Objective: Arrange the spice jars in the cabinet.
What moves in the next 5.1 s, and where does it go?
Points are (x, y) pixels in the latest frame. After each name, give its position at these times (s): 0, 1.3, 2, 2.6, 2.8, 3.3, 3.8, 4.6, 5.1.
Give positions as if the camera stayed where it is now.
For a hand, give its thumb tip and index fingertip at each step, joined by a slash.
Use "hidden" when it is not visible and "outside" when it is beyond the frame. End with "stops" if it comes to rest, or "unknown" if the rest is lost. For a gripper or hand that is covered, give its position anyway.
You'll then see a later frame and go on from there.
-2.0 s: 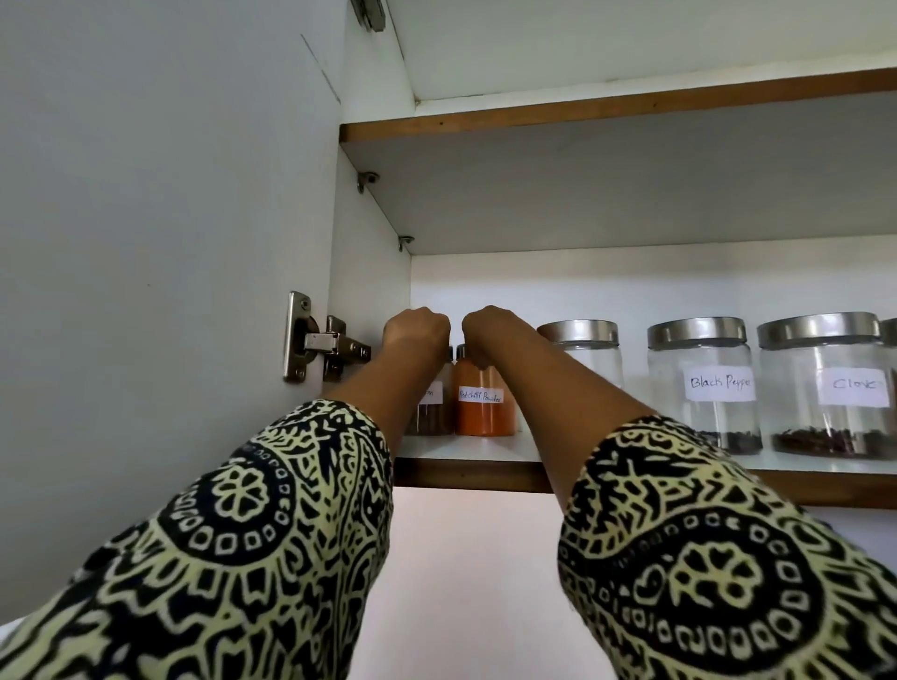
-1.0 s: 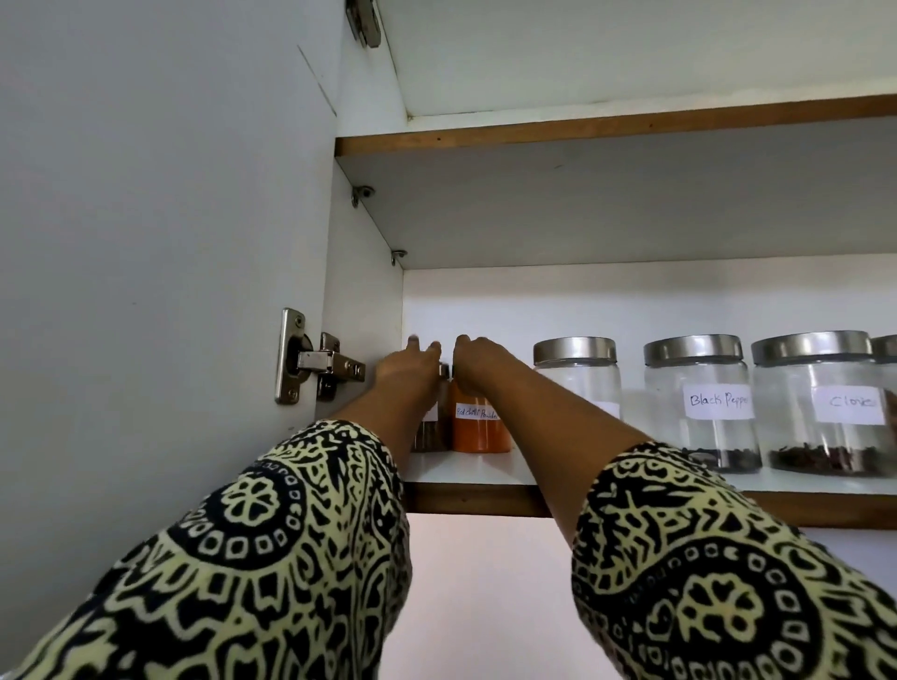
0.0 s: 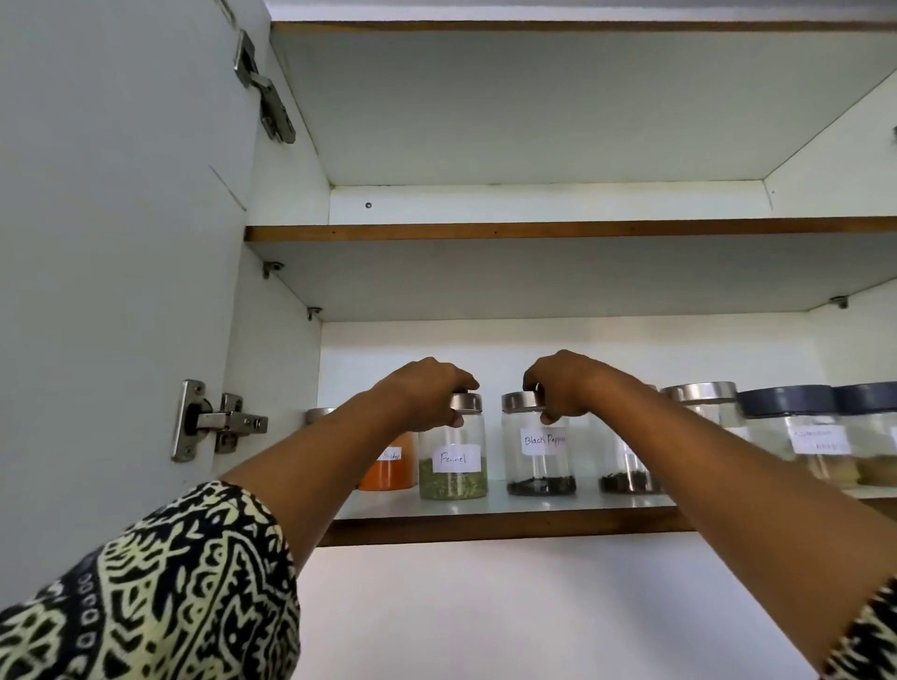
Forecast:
steel-lid jar of black pepper: (538, 444) (493, 446) (491, 438) stops
steel-lid jar of cloves: (625, 456) (625, 456) (625, 456) (621, 442) (602, 441) (564, 443) (554, 445) (567, 439) (567, 439)
steel-lid jar of cinnamon sticks: (705, 409) (705, 409) (705, 409) (673, 439) (651, 441) (614, 441) (603, 442) (617, 440) (617, 440)
grey-lid jar of coriander powder: (875, 433) (875, 433) (875, 433) (875, 433) (875, 433) (875, 433) (875, 433) (875, 433) (895, 434)
left hand: (462, 417)/(476, 378) (440, 422)/(446, 402) (680, 394)/(671, 362) (623, 413)/(614, 382) (596, 411)/(597, 388) (559, 414)/(566, 398) (552, 416)/(557, 398) (693, 394)/(681, 365) (832, 410)/(811, 389)
right hand: (541, 418)/(529, 387) (492, 430)/(491, 402) (723, 401)/(702, 363) (685, 423)/(669, 397) (658, 425)/(649, 400) (614, 429)/(607, 399) (600, 431)/(594, 405) (707, 378)/(686, 351) outside/(856, 374)

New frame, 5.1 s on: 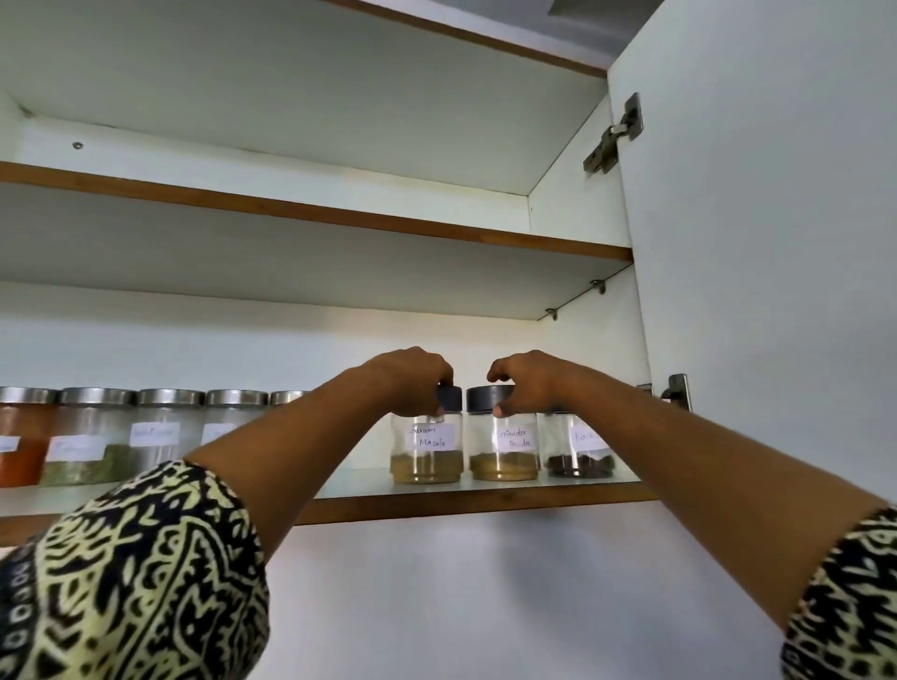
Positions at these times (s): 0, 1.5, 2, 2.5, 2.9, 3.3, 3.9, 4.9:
grey-lid jar of garam masala: (426, 436) (354, 437) (353, 436) (359, 439) stops
grey-lid jar of coriander powder: (503, 433) (410, 435) stops
grey-lid jar of black pepper: (577, 442) (577, 442) (577, 442) (577, 442) (577, 442) (577, 442) (525, 432) (474, 436)
left hand: (444, 409)/(447, 389) (358, 417)/(367, 400) (358, 417)/(368, 388) (457, 487)/(440, 470) (464, 533)/(439, 501) (464, 528)/(437, 496) (447, 528)/(430, 480) (425, 522)/(437, 474)
right hand: (494, 414)/(488, 378) (403, 424)/(408, 410) (402, 424)/(406, 402) (481, 455)/(477, 437) (548, 506)/(540, 479) (550, 480)/(548, 481) (524, 408)/(525, 397) (473, 408)/(470, 405)

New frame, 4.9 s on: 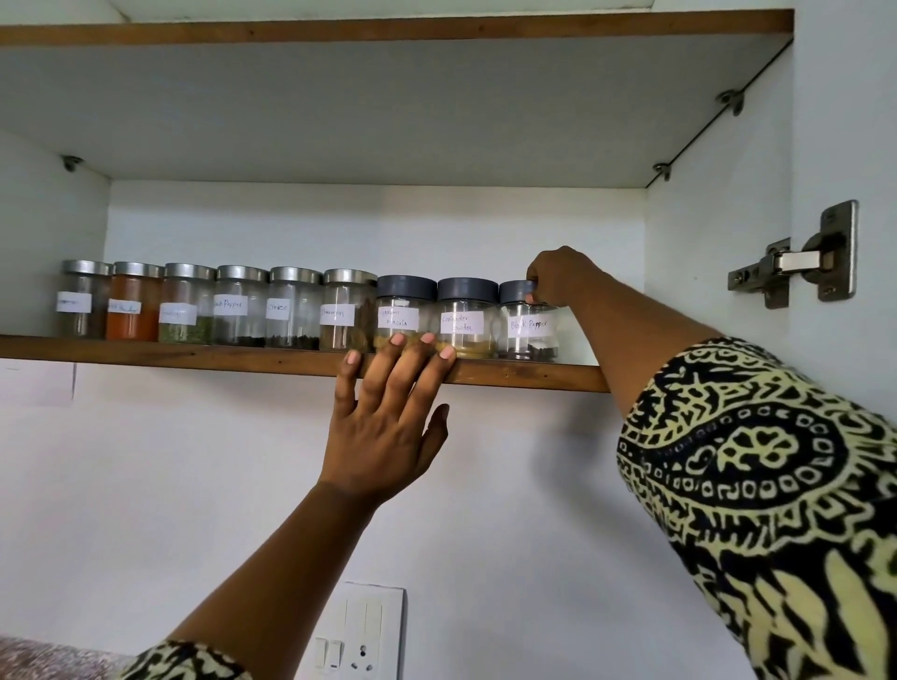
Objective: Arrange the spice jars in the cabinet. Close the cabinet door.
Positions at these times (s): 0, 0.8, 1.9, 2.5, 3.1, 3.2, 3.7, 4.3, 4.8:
grey-lid jar of coriander powder: (467, 317) (465, 318) (447, 305) (447, 305) (447, 305) (447, 305) (447, 305) hidden hidden
wooden cabinet door with white inside: (848, 168) (848, 168) (848, 168) (848, 168) hidden hidden outside outside (457, 2)
left hand: (438, 396)/(438, 339) (435, 397)/(438, 338) (437, 446)/(446, 344) unknown
right hand: (537, 293)/(537, 292) (470, 299)/(466, 270) (490, 276)/(485, 273) unknown

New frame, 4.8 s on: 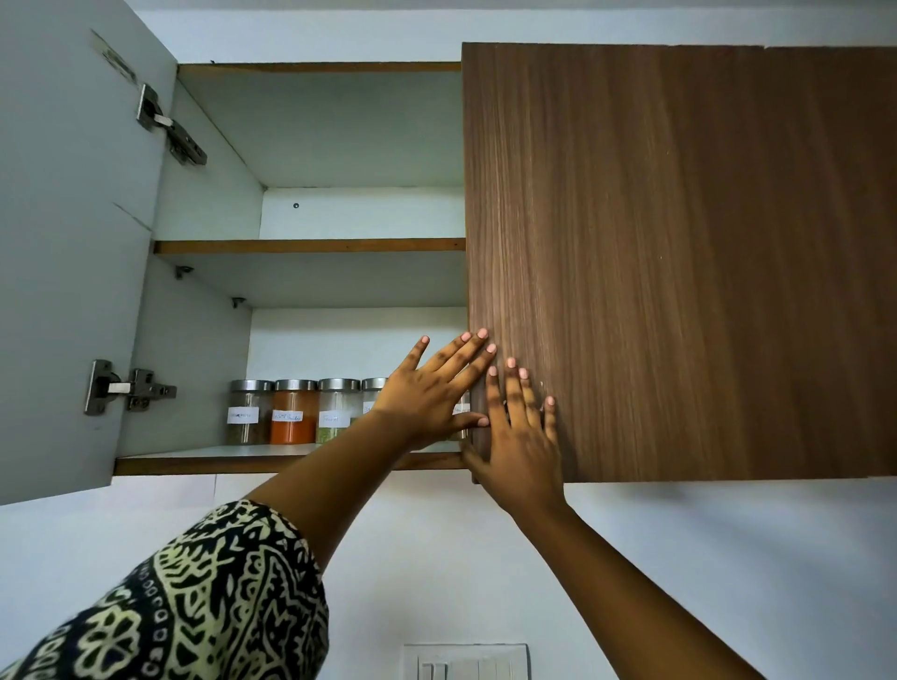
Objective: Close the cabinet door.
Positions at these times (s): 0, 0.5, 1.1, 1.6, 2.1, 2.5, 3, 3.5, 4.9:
wooden cabinet door with white inside: (631, 266) (636, 269) hidden hidden hidden hidden (584, 247) (600, 284) (620, 288)
wooden cabinet door with white inside: (73, 252) (73, 252) (73, 252) hidden hidden outside (250, 256) (288, 283) (300, 287)
left hand: (491, 416)/(490, 341) (489, 419)/(490, 346) outside/(4, 335) unknown
right hand: (462, 432)/(498, 379) (458, 452)/(495, 390) (144, 498)/(200, 424) unknown

